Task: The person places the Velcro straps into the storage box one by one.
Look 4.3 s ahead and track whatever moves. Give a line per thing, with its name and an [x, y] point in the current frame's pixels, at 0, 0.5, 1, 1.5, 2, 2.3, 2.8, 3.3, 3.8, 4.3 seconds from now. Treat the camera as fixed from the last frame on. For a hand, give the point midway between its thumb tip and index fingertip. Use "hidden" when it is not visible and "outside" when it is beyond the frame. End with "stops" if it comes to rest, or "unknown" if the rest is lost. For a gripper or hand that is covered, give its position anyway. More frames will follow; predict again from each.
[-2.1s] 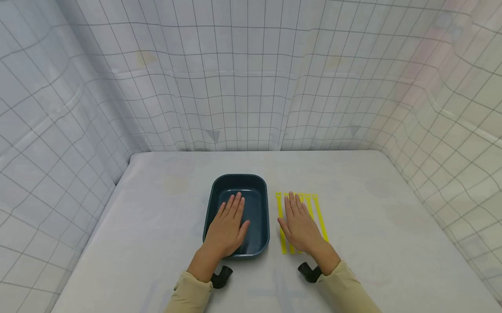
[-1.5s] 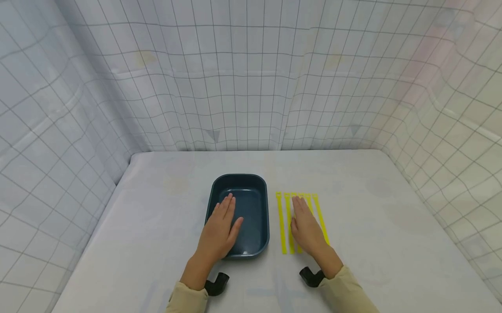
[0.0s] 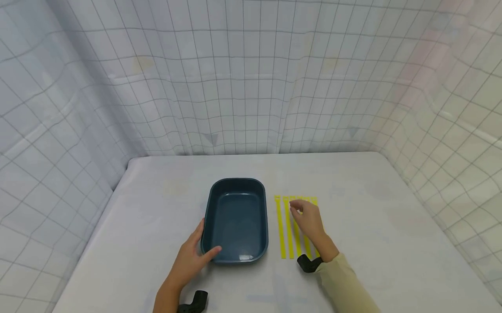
left hand: [203, 232] [204, 242] stops
right hand: [282, 206] [277, 199] [273, 198] [271, 198] [271, 199] [270, 197] [271, 195] [276, 196] stops

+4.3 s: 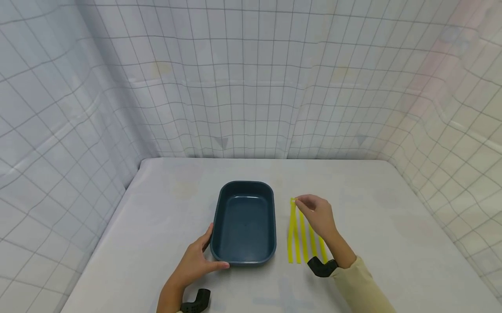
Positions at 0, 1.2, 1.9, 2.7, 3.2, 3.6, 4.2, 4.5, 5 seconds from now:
yellow Velcro strap: [291, 230] [294, 235] [291, 218] [263, 216] [250, 217] [244, 218] [235, 221] [234, 222] [231, 222]
right hand: [287, 201] [292, 208] [294, 191] [266, 186] [254, 186] [247, 189] [238, 193] [236, 193] [234, 190]

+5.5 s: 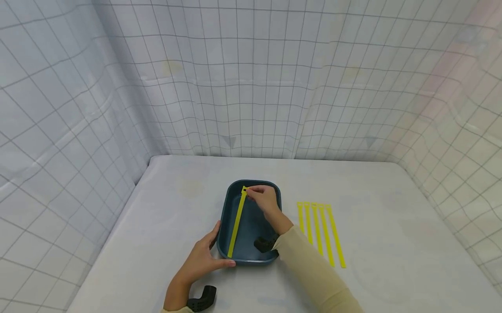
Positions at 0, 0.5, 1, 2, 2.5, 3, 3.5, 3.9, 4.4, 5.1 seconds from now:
right hand: [239, 190] [235, 192] [234, 195] [236, 200] [236, 189] [257, 181] [272, 182] [282, 187] [290, 195] [294, 202]

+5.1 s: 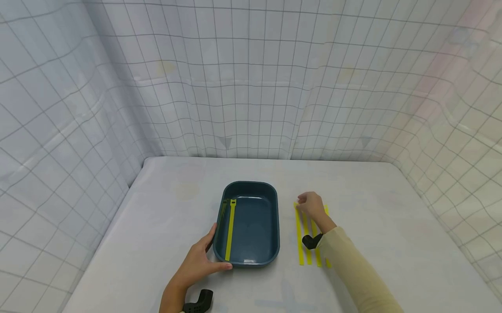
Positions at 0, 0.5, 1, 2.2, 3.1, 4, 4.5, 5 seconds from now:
yellow Velcro strap: [299, 233] [299, 233] [299, 233] [300, 232] [304, 232] [307, 235] [309, 237] [312, 240]
right hand: [290, 202] [290, 204] [290, 205] [293, 200] [301, 200] [306, 209] [308, 213] [313, 215]

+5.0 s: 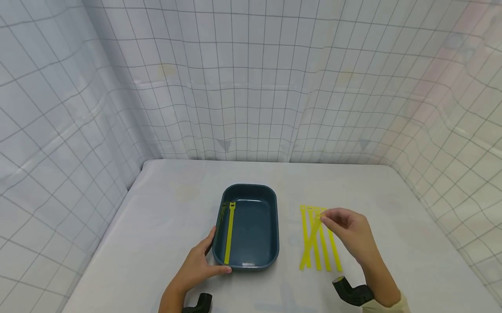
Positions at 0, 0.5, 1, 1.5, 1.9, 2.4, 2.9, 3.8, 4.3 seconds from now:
yellow Velcro strap: [311, 242] [312, 237] [294, 215] [265, 221] [252, 223] [241, 234] [238, 233] stops
right hand: [312, 217] [315, 210] [301, 190] [270, 193] [254, 198] [242, 207] [239, 207] [236, 204] [234, 204]

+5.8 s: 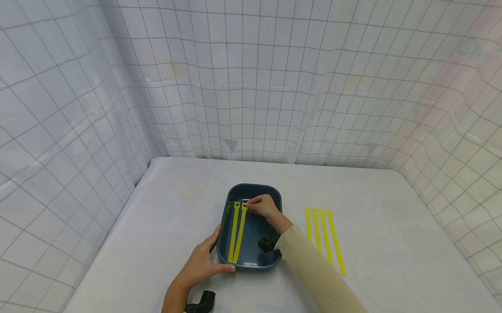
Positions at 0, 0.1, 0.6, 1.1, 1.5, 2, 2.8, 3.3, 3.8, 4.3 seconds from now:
right hand: [239, 205] [239, 204] [240, 204] [249, 192] [260, 191] [279, 193] [296, 200] [300, 207] stops

